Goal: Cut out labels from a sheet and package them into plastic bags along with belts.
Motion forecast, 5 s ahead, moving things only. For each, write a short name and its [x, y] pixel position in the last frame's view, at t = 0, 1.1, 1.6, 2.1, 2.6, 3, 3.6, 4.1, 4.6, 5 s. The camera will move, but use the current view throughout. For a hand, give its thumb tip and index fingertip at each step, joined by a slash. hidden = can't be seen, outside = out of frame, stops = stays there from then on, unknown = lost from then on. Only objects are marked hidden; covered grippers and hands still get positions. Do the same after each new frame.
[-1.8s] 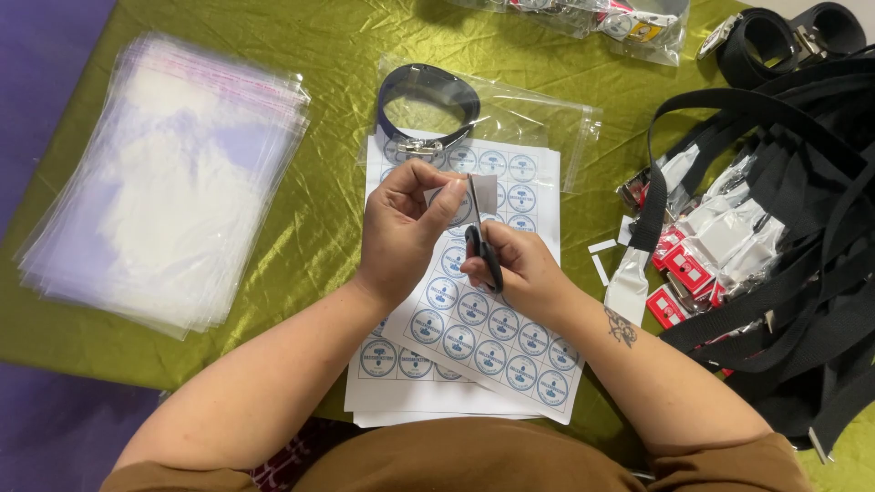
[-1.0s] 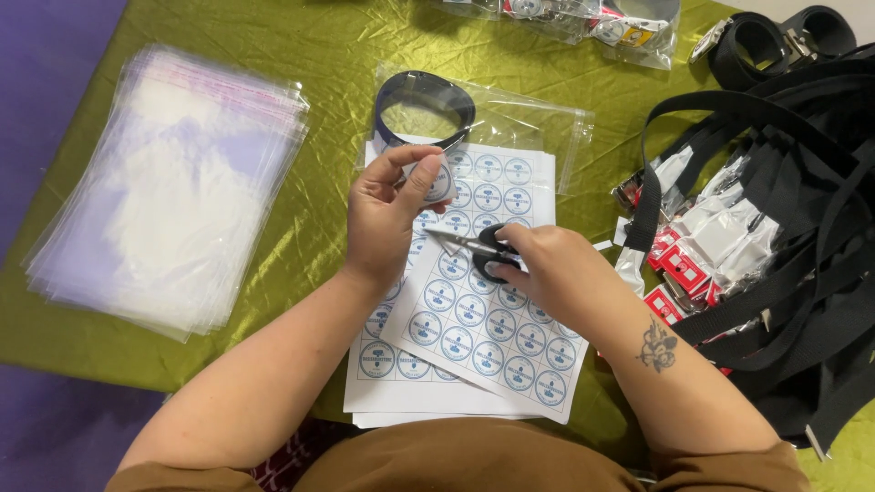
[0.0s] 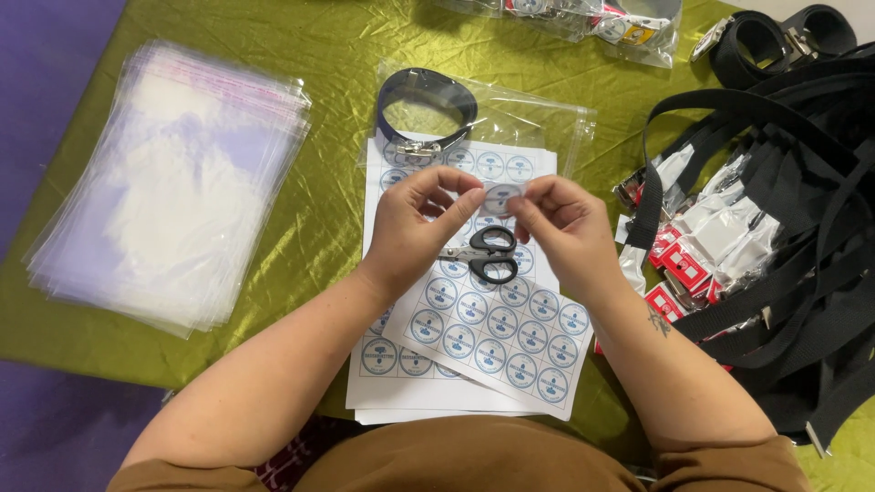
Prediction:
small blue and white label: [500, 201] [542, 147] [484, 161] [453, 167] [438, 165] [433, 167] [428, 165] [447, 155] [477, 153] [503, 169]
black belt with silver buckle: [425, 113] [425, 113] [432, 115] [436, 114] [435, 113] [433, 113] [436, 114] [438, 106] [434, 136] [449, 177]
clear plastic bag: [485, 128] [496, 126] [496, 132] [498, 135] [500, 134] [499, 136] [497, 136] [495, 118] [478, 103] [462, 121]
left hand: [484, 191]/[481, 186] [420, 175]/[413, 104] [422, 180]/[416, 109] [431, 186]/[416, 112] [431, 186]/[415, 113] [429, 187]/[413, 113] [431, 187]/[414, 114] [439, 189]/[413, 116] [418, 114]/[399, 108] [408, 114]/[403, 129]
right hand: [510, 204]/[512, 202] [554, 152]/[555, 145] [501, 168]/[496, 154] [475, 171]/[469, 155] [457, 175]/[464, 146] [448, 172]/[465, 136] [441, 169]/[466, 137] [528, 125]/[514, 104] [557, 114]/[551, 124] [505, 129]/[505, 127]

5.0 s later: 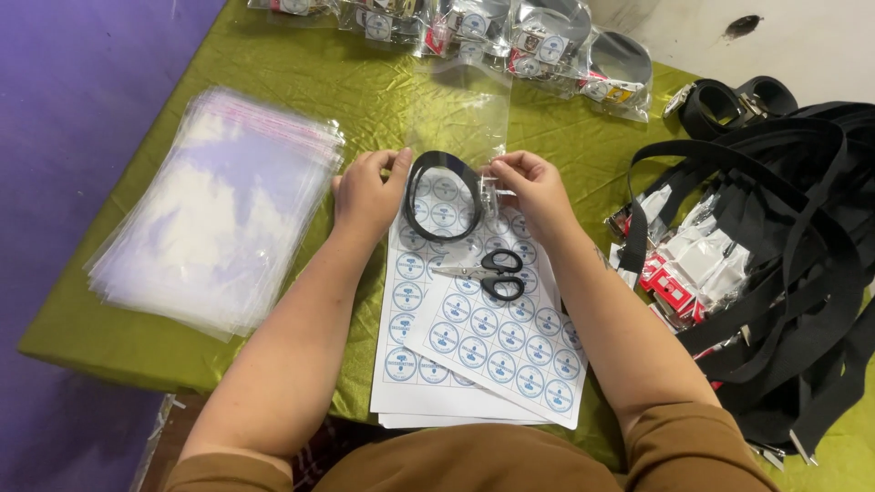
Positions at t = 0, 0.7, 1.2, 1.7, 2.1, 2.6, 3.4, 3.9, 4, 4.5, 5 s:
small blue and white label: [491, 200] [488, 188] [489, 187] [485, 189] [483, 193] [474, 196] [460, 200] [465, 209] [466, 211] [551, 131] [621, 64]
black belt with silver buckle: [444, 197] [442, 179] [442, 179] [438, 182] [436, 183] [437, 191] [448, 150] [457, 160] [456, 163] [541, 63] [623, 40]
clear plastic bag: [455, 157] [460, 134] [462, 133] [457, 130] [446, 172] [442, 183] [449, 154] [457, 163] [457, 165] [542, 69] [622, 43]
left hand: [409, 150]/[403, 164] [404, 142]/[401, 140] [388, 137]/[386, 137] [387, 134]/[392, 129] [399, 141]/[399, 142] [397, 145]/[400, 140] [405, 148]/[419, 150] [412, 149]/[426, 161] [422, 157]/[422, 162] [395, 147]/[405, 158] [365, 140]/[383, 145]
right hand: [493, 165]/[492, 163] [511, 150]/[515, 141] [521, 141]/[537, 135] [520, 148]/[523, 140] [509, 167]/[512, 159] [480, 198]/[485, 159] [507, 148]/[485, 156] [489, 164]/[477, 162] [490, 166]/[482, 164] [573, 75]/[570, 79] [645, 44]/[647, 53]

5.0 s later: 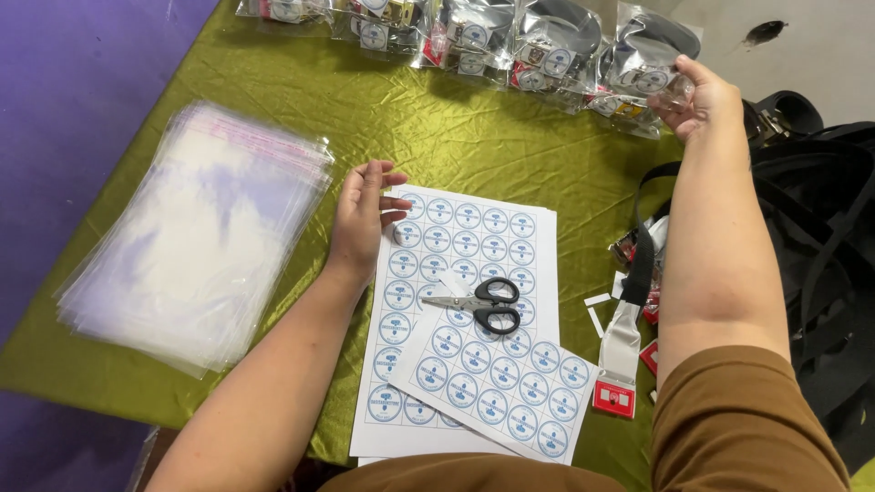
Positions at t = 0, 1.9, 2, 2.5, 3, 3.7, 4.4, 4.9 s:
black belt with silver buckle: [652, 55] [647, 85] stops
clear plastic bag: [651, 57] [646, 94] stops
black belt with red tag: [645, 184] [645, 184] [645, 184] [668, 179] [620, 187] [597, 216] [546, 263] [567, 274]
left hand: [371, 165]/[391, 168] [406, 176]/[420, 182] [412, 181]/[425, 185] [479, 238]/[469, 225] [479, 220]/[486, 213] [442, 223]/[463, 208] [462, 249]/[478, 244] [454, 249]/[457, 256]
right hand: [676, 58]/[677, 67] [688, 112]/[674, 105] [656, 189]/[648, 172] [671, 262]/[681, 230] [566, 239]/[572, 215] [569, 233]/[573, 224] [522, 271]/[527, 244] [644, 279]/[639, 269]

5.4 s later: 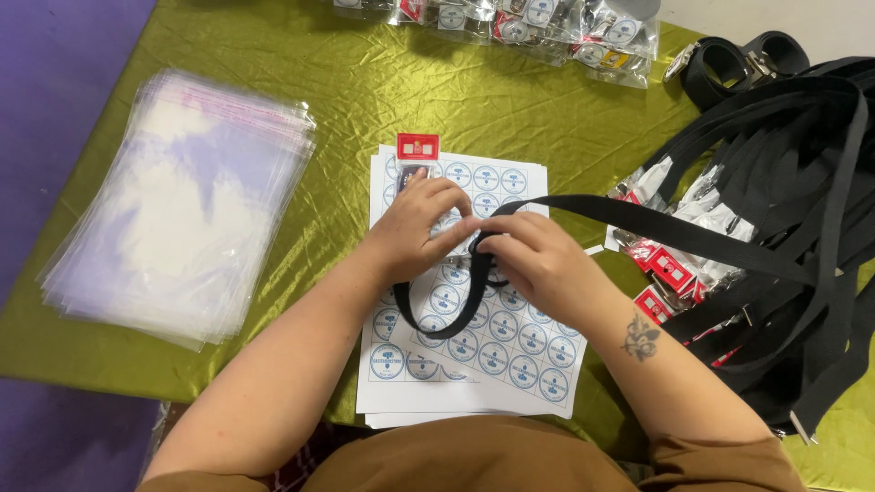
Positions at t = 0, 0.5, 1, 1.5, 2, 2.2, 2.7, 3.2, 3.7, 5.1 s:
black belt with red tag: [513, 208] [503, 210] [490, 227] [473, 166] [547, 308] [544, 310] [539, 337] [531, 322] [525, 319] [503, 253]
left hand: [478, 226]/[466, 223] [453, 217]/[452, 216] [477, 221]/[479, 203] [359, 152]/[369, 161] [502, 282]/[499, 269] [479, 232]/[477, 223] [418, 210]/[403, 168] [386, 169]/[380, 142] [377, 150]/[364, 128] [385, 159]/[374, 142]
right hand: [496, 244]/[485, 243] [537, 221]/[533, 211] [518, 227]/[509, 220] [614, 197]/[609, 190] [593, 229]/[582, 225] [594, 222]/[585, 195] [584, 188]/[580, 170] [510, 112]/[500, 94] [440, 157]/[429, 138] [522, 159]/[512, 162]

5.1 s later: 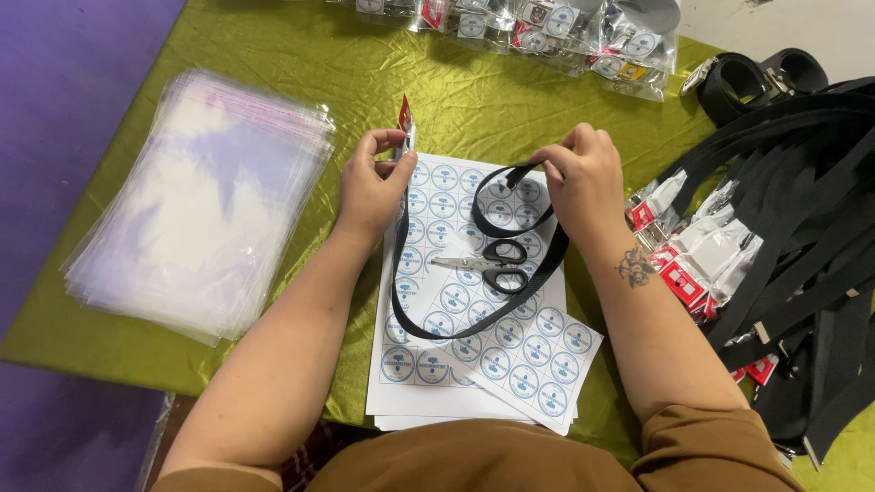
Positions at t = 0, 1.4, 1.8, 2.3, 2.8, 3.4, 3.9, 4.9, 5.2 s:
black belt with red tag: [526, 253] [503, 198] [483, 190] [482, 186] [478, 183] [499, 185] [488, 182] [510, 183] [489, 208]
left hand: [413, 156]/[403, 140] [419, 155]/[398, 134] [421, 158]/[399, 132] [416, 157]/[395, 132] [426, 168]/[407, 140] [401, 152]/[381, 129] [420, 163]/[401, 138] [432, 167]/[412, 138] [441, 180]/[424, 153]
right hand: [546, 161]/[537, 164] [529, 218]/[520, 217] [533, 192]/[529, 199] [496, 234]/[490, 219] [480, 234]/[480, 197] [548, 218]/[536, 209] [502, 218]/[495, 207] [560, 176]/[554, 153] [523, 187]/[514, 175]

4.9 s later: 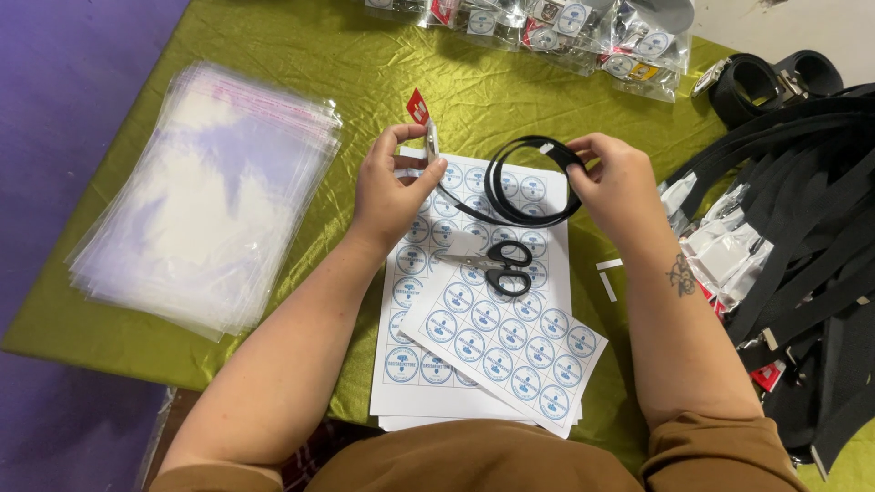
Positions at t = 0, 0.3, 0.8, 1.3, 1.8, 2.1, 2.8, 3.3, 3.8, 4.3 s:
black belt with red tag: [521, 182] [499, 207] [509, 169] [491, 187] [486, 176] [486, 175] [486, 167] stops
clear plastic bag: hidden hidden hidden hidden hidden [211, 201] [212, 201] [211, 196] [302, 103] [356, 107]
left hand: [444, 164]/[423, 135] [451, 177]/[435, 150] [436, 174]/[426, 143] [446, 163]/[441, 146] [437, 163]/[433, 140] [391, 134]/[383, 106] [329, 152]/[322, 152] [320, 145]/[310, 144] [371, 130]/[368, 143] [424, 176]/[423, 171]
right hand: [571, 175]/[566, 152] [534, 186]/[525, 174] [559, 144]/[546, 146] [485, 160]/[482, 151] [501, 223]/[494, 214] [478, 224]/[484, 202] [484, 203]/[494, 161] [488, 198]/[498, 161] [492, 194]/[502, 160] [496, 192]/[504, 158]

